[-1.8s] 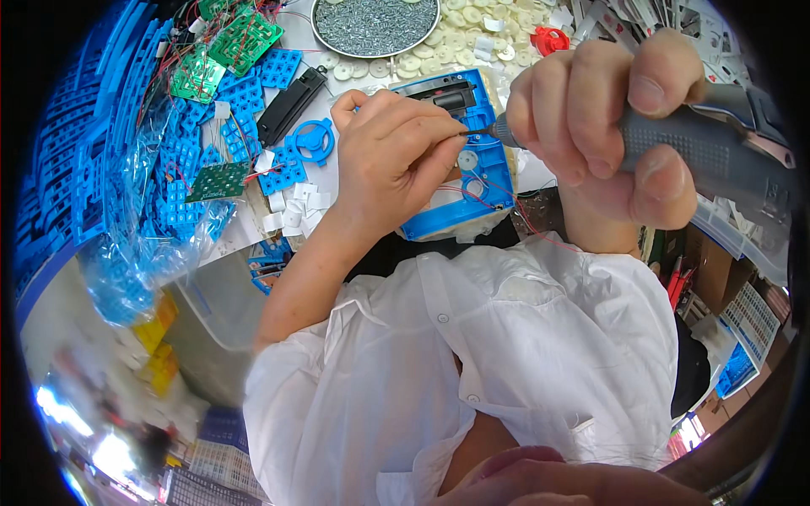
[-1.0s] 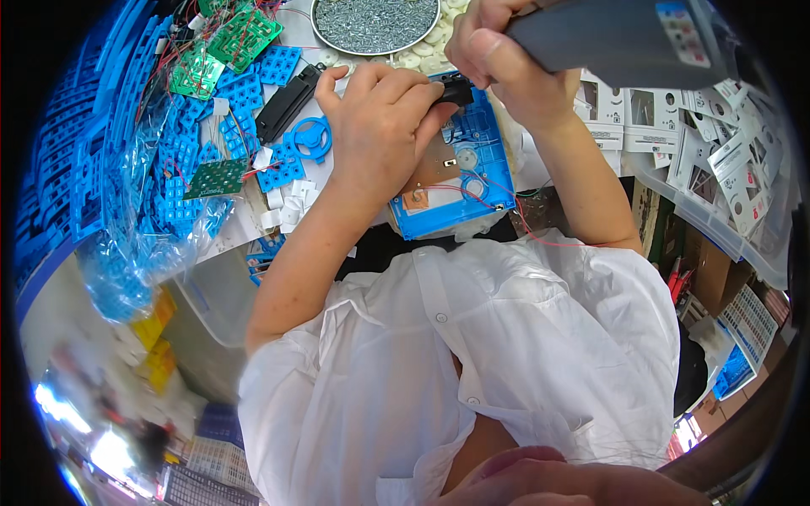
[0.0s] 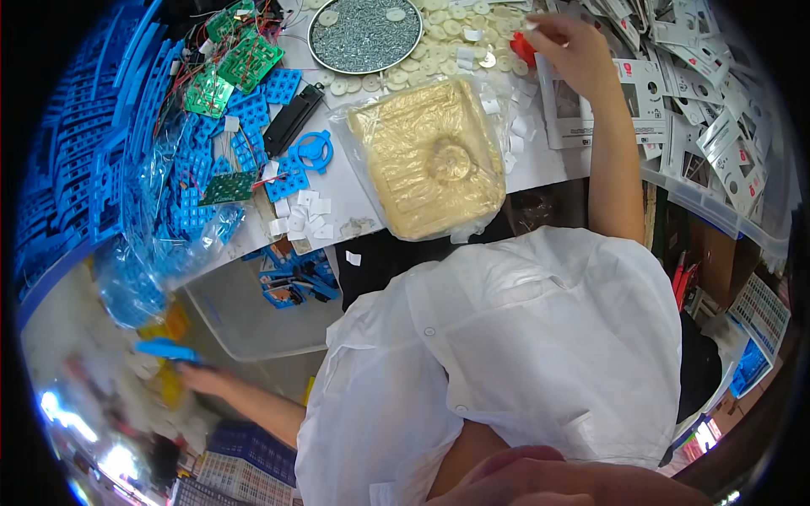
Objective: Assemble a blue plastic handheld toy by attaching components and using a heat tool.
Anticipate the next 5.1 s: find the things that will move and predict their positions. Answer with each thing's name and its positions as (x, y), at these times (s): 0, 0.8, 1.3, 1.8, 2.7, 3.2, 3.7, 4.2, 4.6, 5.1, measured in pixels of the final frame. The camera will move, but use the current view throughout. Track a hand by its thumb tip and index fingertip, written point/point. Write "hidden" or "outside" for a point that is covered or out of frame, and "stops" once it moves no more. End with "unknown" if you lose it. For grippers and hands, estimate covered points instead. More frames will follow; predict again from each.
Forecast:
blue round dial: hidden hidden (470, 158) (453, 150) (452, 161) stops
blue plastic toy frame: hidden hidden hidden hidden hidden hidden (122, 150) (290, 121) (356, 122) (360, 117)
white printed faceplate: (576, 104) (576, 104) (576, 104) (576, 104) (566, 90) (666, 97) (616, 102) (493, 111) (507, 103) (506, 87)
left hand: (185, 355)/(180, 355) (219, 293)/(218, 292) (209, 273)/(183, 264) (453, 202)/(470, 172) (418, 166)/(438, 128) (132, 149)/(103, 154) (125, 182)/(107, 177) (247, 176)/(249, 129) (329, 158)/(323, 118) (356, 157)/(340, 111)
right hand: (533, 36)/(534, 19) outside (482, 174)/(472, 144) (466, 187)/(457, 149) (557, 95)/(570, 72) (689, 119)/(698, 103) (671, 164)/(671, 113) (557, 152)/(552, 70) (565, 136)/(558, 61) (555, 113)/(551, 46)

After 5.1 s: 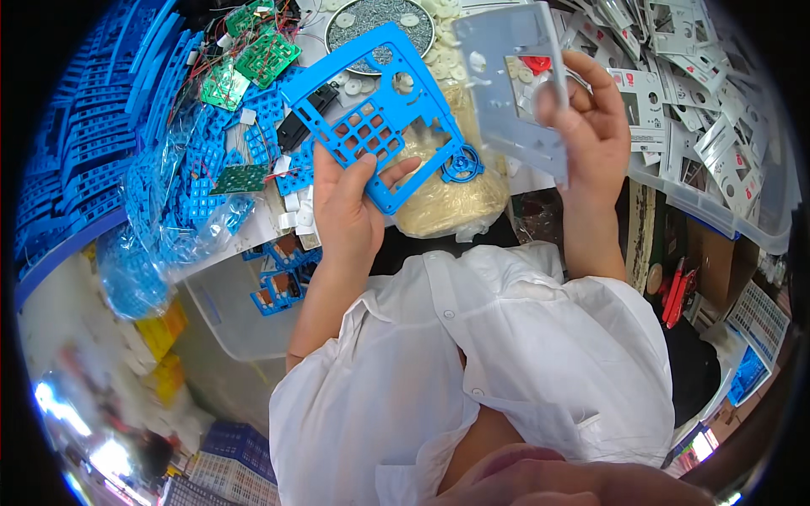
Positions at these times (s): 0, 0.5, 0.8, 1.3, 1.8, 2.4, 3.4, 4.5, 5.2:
blue plastic toy frame: (373, 116) (380, 117) (388, 124) (390, 141) (406, 161) (399, 159) (387, 161) (400, 110) (402, 108)
white printed faceplate: (514, 91) (383, 131) (396, 137) (400, 167) (410, 190) (408, 192) (399, 187) (400, 121) (401, 117)
left hand: (368, 154)/(354, 111) (325, 155)/(354, 122) (340, 159)/(365, 131) (383, 193)/(364, 154) (366, 203)/(353, 161) (368, 208)/(350, 158) (342, 211)/(337, 172) (355, 181)/(363, 165) (355, 180)/(375, 162)
right hand: (558, 117)/(556, 54) (439, 152)/(444, 108) (453, 130)/(460, 127) (468, 164)/(475, 166) (482, 184)/(478, 188) (480, 175)/(472, 185) (458, 196)/(457, 149) (460, 198)/(454, 107) (462, 187)/(454, 110)

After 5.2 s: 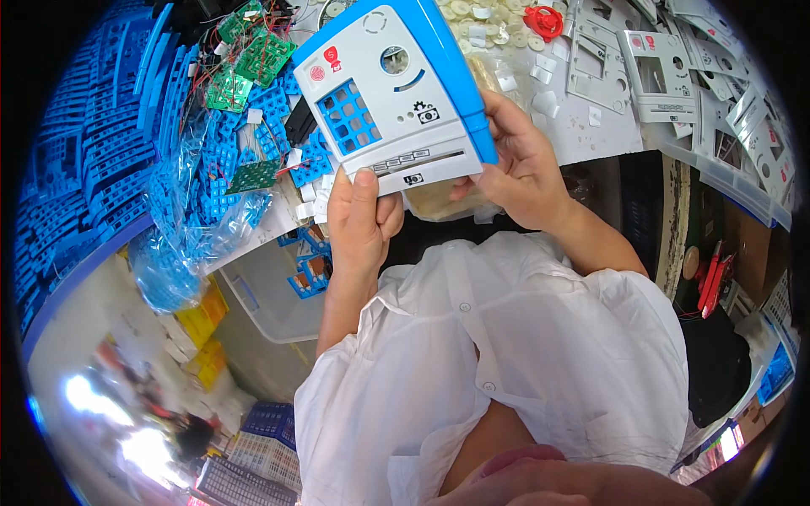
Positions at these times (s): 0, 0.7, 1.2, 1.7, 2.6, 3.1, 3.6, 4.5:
blue plastic toy frame: (399, 91) (396, 95) (369, 92) (392, 120) (441, 140) stops
white printed faceplate: (386, 104) (367, 108) (340, 113) (398, 111) (435, 131) (437, 135) (437, 132) (426, 103)
left hand: (359, 169)/(381, 148) (450, 196)/(310, 115) (447, 184)/(277, 131) (273, 164)/(313, 127) (414, 181)/(361, 136) (416, 181)/(382, 134) (417, 163)/(395, 128) (468, 143)/(463, 143)
right hand: (469, 169)/(455, 87) (441, 194)/(434, 117) (447, 199)/(428, 134) (533, 112)/(512, 123) (487, 133)/(481, 89) (487, 134)/(476, 106) (519, 68)/(514, 47) (483, 128)/(475, 125)

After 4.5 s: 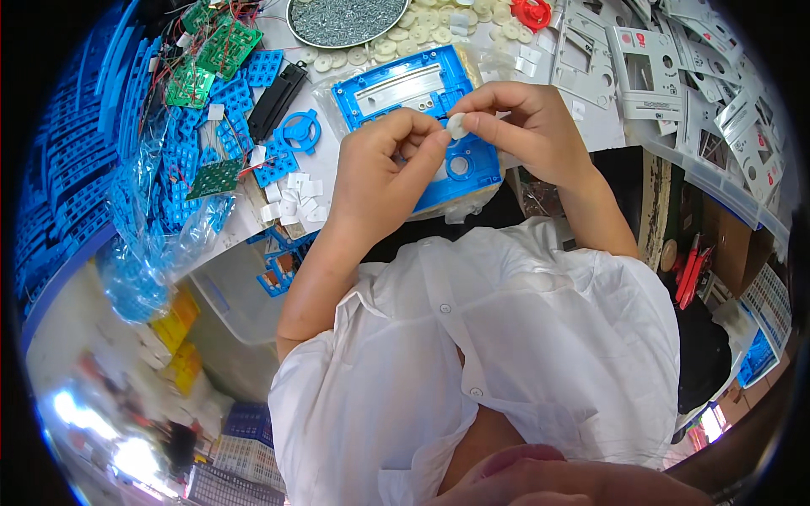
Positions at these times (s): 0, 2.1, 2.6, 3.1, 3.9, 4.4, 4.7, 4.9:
small white gear: (457, 125) (447, 137) (447, 138) hidden hidden (448, 137) stops
left hand: (447, 139)/(441, 138) (429, 169)/(429, 143) unknown
right hand: (464, 123)/(454, 118) (462, 138)/(458, 127) (458, 143)/(452, 133) (465, 138)/(451, 129) (460, 139)/(458, 134) (512, 128)/(511, 112) (440, 143)/(434, 133) (459, 137)/(456, 125)

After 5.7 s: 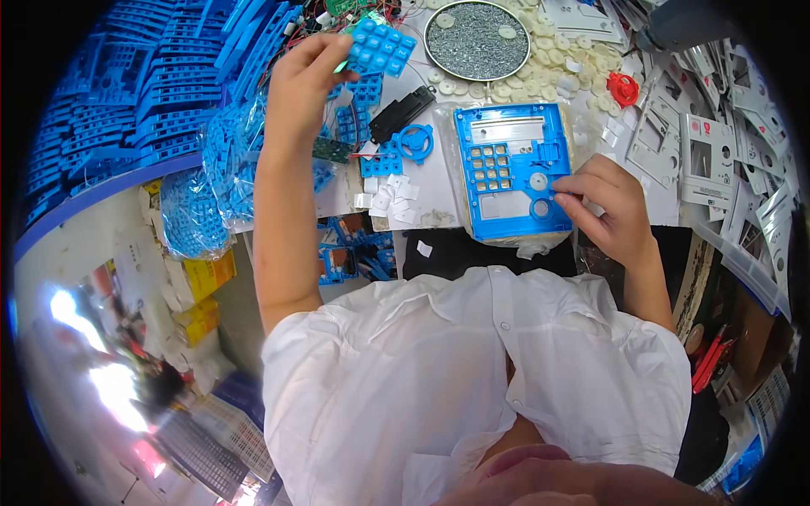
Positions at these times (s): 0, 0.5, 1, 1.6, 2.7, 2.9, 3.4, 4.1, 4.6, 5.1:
blue button keypad: (378, 49) (475, 149) (491, 173) stops
green and brown circuit board with wires: (367, 44) (367, 44) (367, 44) (367, 44) (367, 44) (379, 37) (207, 15) (394, 86) (443, 130) (454, 124)
left hand: (352, 44)/(361, 50) (452, 155)/(457, 142) (457, 200)/(464, 185) (466, 209)/(476, 196) (370, 73)/(365, 58) (383, 38)/(364, 12) (203, 22)/(200, 26) (345, 98)/(366, 105) (387, 136)/(424, 143) (396, 159)/(430, 181)
right hand: (561, 198)/(562, 188) (482, 112)/(460, 117) (490, 161)/(473, 144) (484, 161)/(476, 145) (508, 240)/(494, 174) (512, 237)/(498, 188) (530, 223)/(515, 191) (509, 115)/(504, 85) (467, 118)/(478, 138) (478, 99)/(483, 126)

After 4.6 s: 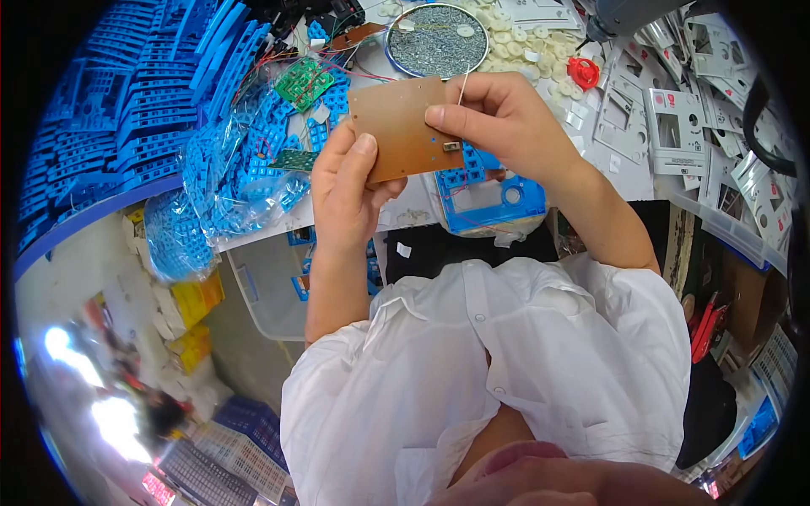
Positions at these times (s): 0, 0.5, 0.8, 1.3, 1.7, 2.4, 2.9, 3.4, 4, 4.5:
green and brown circuit board with wires: (405, 128) (416, 121) (418, 141) (444, 139) (444, 157) (457, 155) (429, 132) (369, 139) (362, 142) (361, 149)
left hand: (353, 139)/(389, 142) (364, 159)/(399, 178) (371, 163)/(360, 152) (390, 150)/(365, 124) (368, 170)/(382, 165) (356, 163)/(367, 169) (405, 171)/(403, 124) (360, 171)/(369, 143) (349, 168)/(364, 150) (333, 166)/(356, 124)
right hand: (427, 114)/(441, 133) (436, 95)/(444, 121) (439, 112)/(440, 135) (460, 101)/(450, 119) (462, 114)/(451, 131) (470, 117)/(464, 136) (448, 100)/(443, 118) (442, 140)/(423, 131) (443, 148)/(448, 152) (428, 142)/(433, 164)

